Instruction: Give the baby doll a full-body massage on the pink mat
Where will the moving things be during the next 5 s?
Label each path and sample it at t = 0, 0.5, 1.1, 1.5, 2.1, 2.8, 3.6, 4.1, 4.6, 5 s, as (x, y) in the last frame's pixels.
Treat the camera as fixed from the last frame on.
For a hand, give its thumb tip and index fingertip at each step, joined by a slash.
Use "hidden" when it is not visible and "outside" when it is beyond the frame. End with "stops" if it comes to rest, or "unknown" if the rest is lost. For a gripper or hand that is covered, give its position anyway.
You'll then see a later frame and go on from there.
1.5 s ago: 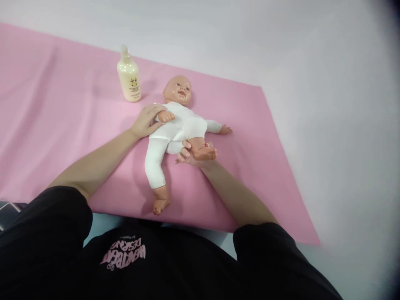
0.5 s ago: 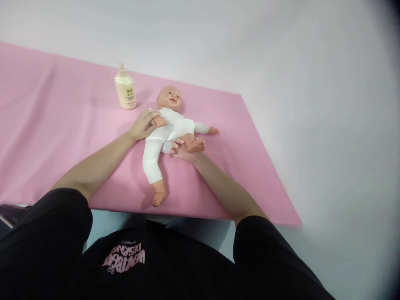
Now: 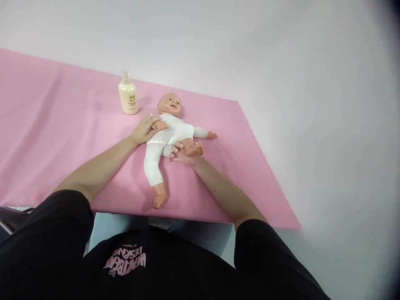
left hand: (160, 131)/(162, 119) (159, 131)/(161, 118) (159, 131)/(161, 118) (159, 133)/(161, 119) (160, 134)/(161, 123) (156, 128)/(155, 116) (129, 111)/(140, 107) (160, 132)/(161, 121) (153, 122)/(151, 111) (137, 112)/(133, 109)
right hand: (194, 140)/(182, 146) (196, 142)/(183, 147) (197, 141)/(184, 147) (199, 143)/(185, 148) (188, 144)/(177, 148) (207, 155)/(192, 160) (198, 184)/(180, 186) (206, 146)/(191, 155) (202, 149)/(187, 155) (192, 184)/(178, 184)

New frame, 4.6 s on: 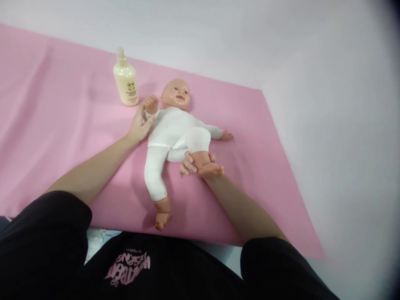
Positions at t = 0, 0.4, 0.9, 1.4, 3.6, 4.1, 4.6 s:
left hand: (154, 117)/(153, 102) (137, 103)/(133, 99) (159, 127)/(161, 114) (154, 117)/(155, 106) (165, 135)/(167, 122) (127, 100)/(128, 94) (117, 99)/(126, 95)
right hand: (213, 154)/(194, 161) (197, 197)/(181, 194) (221, 152)/(200, 160) (214, 158)/(193, 163) (201, 144)/(185, 149) (207, 174)/(182, 173) (209, 190)/(184, 190)

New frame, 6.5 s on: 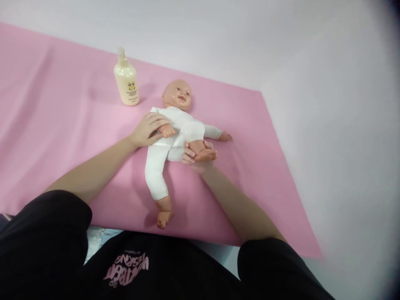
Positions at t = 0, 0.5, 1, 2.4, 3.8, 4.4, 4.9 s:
right hand: (205, 140)/(190, 145) (205, 193)/(181, 194) (214, 158)/(195, 167) (205, 139)/(193, 152) (204, 137)/(192, 154) (206, 179)/(185, 178) (207, 152)/(193, 164)

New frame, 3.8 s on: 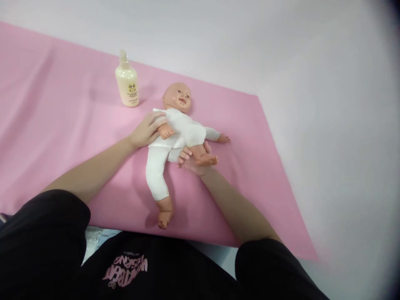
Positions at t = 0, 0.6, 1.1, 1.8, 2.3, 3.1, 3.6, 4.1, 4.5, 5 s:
left hand: (164, 135)/(168, 122) (133, 103)/(127, 91) (156, 122)/(155, 106) (154, 121)/(151, 103) (130, 101)/(126, 91) (160, 129)/(165, 118) (119, 100)/(117, 95) (155, 123)/(158, 111) (164, 135)/(168, 123) (127, 100)/(127, 95)
right hand: (203, 139)/(191, 155) (205, 180)/(184, 179) (205, 154)/(191, 165) (203, 144)/(189, 158) (205, 196)/(180, 187) (198, 147)/(182, 144) (196, 199)/(175, 196) (212, 153)/(194, 160) (202, 148)/(185, 154) (194, 197)/(173, 193)

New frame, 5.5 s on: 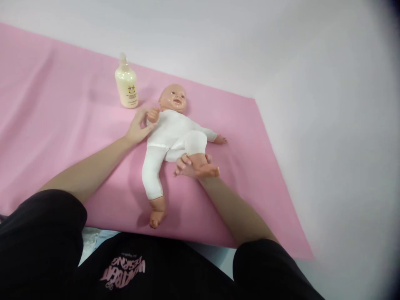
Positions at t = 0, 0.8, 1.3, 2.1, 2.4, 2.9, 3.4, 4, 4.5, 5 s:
left hand: (157, 125)/(156, 112) (128, 101)/(130, 96) (136, 106)/(142, 100) (163, 134)/(169, 124) (164, 134)/(170, 126) (164, 134)/(170, 128) (164, 134)/(171, 128) (163, 133)/(168, 123) (122, 102)/(129, 99) (138, 111)/(134, 104)
right hand: (203, 149)/(188, 159) (197, 184)/(176, 191) unknown

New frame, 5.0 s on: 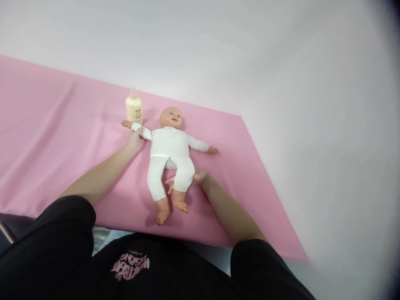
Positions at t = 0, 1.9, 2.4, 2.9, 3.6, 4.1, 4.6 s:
left hand: (143, 128)/(140, 122) (160, 193)/(163, 192) (140, 196)/(143, 198) (143, 154)/(147, 163) (160, 179)/(164, 179) (147, 213)/(155, 212) (140, 206)/(152, 210)
right hand: (199, 176)/(171, 187) (210, 142)/(207, 138) unknown

